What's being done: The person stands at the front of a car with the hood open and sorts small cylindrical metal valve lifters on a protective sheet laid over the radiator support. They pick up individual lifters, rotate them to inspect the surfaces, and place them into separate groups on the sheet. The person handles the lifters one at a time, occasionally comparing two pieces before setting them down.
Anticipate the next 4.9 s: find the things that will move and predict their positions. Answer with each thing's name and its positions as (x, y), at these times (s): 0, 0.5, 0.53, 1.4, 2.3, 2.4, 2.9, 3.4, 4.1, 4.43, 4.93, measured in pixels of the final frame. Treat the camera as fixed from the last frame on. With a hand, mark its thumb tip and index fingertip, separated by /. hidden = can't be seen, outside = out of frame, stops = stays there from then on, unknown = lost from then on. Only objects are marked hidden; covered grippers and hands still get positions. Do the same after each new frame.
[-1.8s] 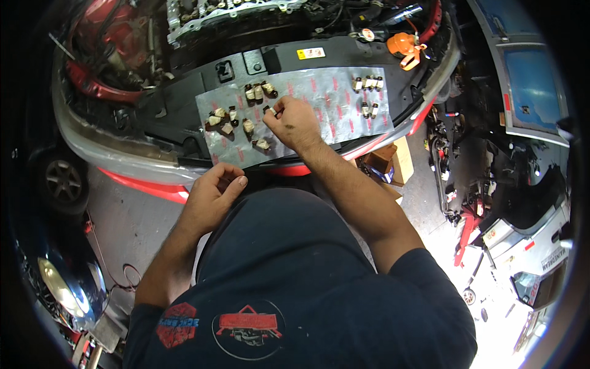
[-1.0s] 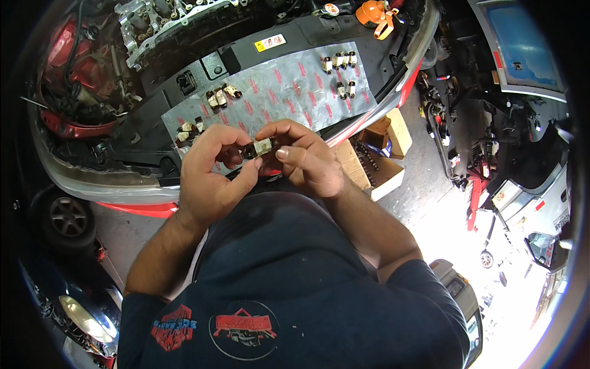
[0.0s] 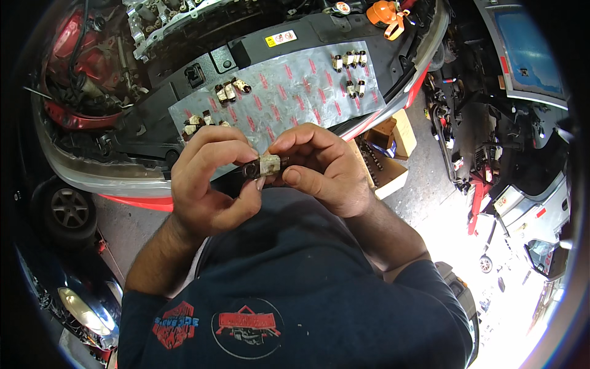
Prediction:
dark metal valve lifter with tape label: (266, 166) (296, 157) (301, 155) (344, 90) stops
left hand: (248, 175)/(248, 152) (279, 165)/(283, 146) (284, 163)/(288, 144) (340, 105)/(336, 77) (338, 106)/(331, 79) (338, 106)/(330, 80) (337, 107)/(331, 81) (334, 112)/(325, 85) (336, 110)/(330, 84) (339, 108)/(335, 84) (347, 107)/(344, 81)
right hand: (286, 176)/(275, 145) (301, 171)/(299, 152) (305, 169)/(303, 151) (352, 109)/(356, 106) (344, 105)/(351, 103) (344, 105)/(352, 102) (346, 104)/(353, 99) (360, 91)/(361, 78) (358, 101)/(364, 97) (354, 99)/(361, 94) (355, 98)/(361, 93)

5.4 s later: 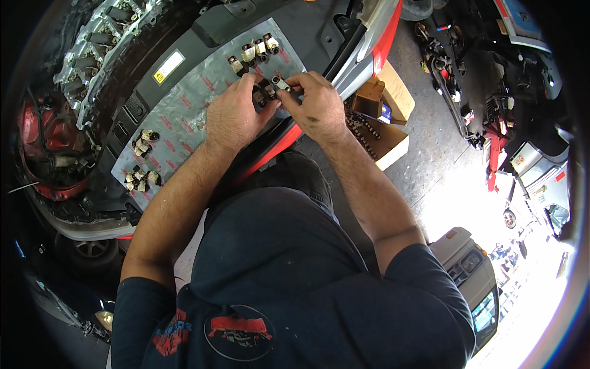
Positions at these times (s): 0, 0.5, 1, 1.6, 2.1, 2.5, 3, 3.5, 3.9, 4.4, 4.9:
dark metal valve lifter with tape label: (282, 85) (283, 83) (291, 75) (280, 83) stops
dark metal valve lifter with tape label: (154, 178) (154, 178) (154, 178) (154, 178) (154, 178) (154, 178) (173, 202) (163, 232) (161, 237) (187, 215) (231, 130)
left hand: (277, 103)/(261, 78) (277, 103)/(261, 78) (277, 104)/(261, 77) (277, 105)/(259, 78) (159, 159)/(144, 147) (150, 207)/(141, 199) (169, 210)/(159, 191) (169, 229)/(161, 217) (164, 231)/(155, 219) (184, 213)/(176, 194) (225, 159)/(205, 134)
right hand: (282, 96)/(290, 83) (283, 92)/(294, 83) (290, 82)/(302, 76) (284, 92)/(296, 82) (265, 130)/(269, 112) (188, 189)/(185, 172) (186, 192)/(196, 187) (181, 215)/(189, 211) (182, 225)/(186, 216) (207, 210)/(210, 200) (240, 132)/(243, 133)

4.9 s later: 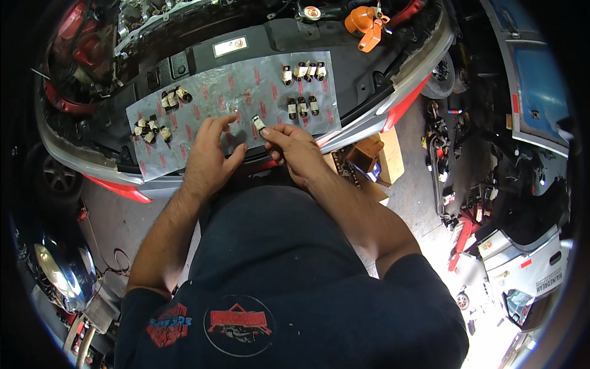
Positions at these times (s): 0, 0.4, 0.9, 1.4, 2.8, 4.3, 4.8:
dark metal valve lifter with stained tape label: (166, 135) (166, 135) (166, 135) (166, 135) (174, 153) (105, 191) (83, 218)
left hand: (241, 148)/(234, 118) (211, 164)/(202, 140) (177, 187)/(174, 166) (157, 176)/(155, 158) (170, 168)/(167, 151) (141, 199)/(129, 183) (149, 238)/(118, 216)
right hand: (263, 131)/(264, 133) (254, 126)/(253, 131) (264, 128)/(267, 133) (256, 137)/(270, 129) (195, 156)/(199, 149) (146, 187)/(154, 179) (116, 201)/(127, 198)

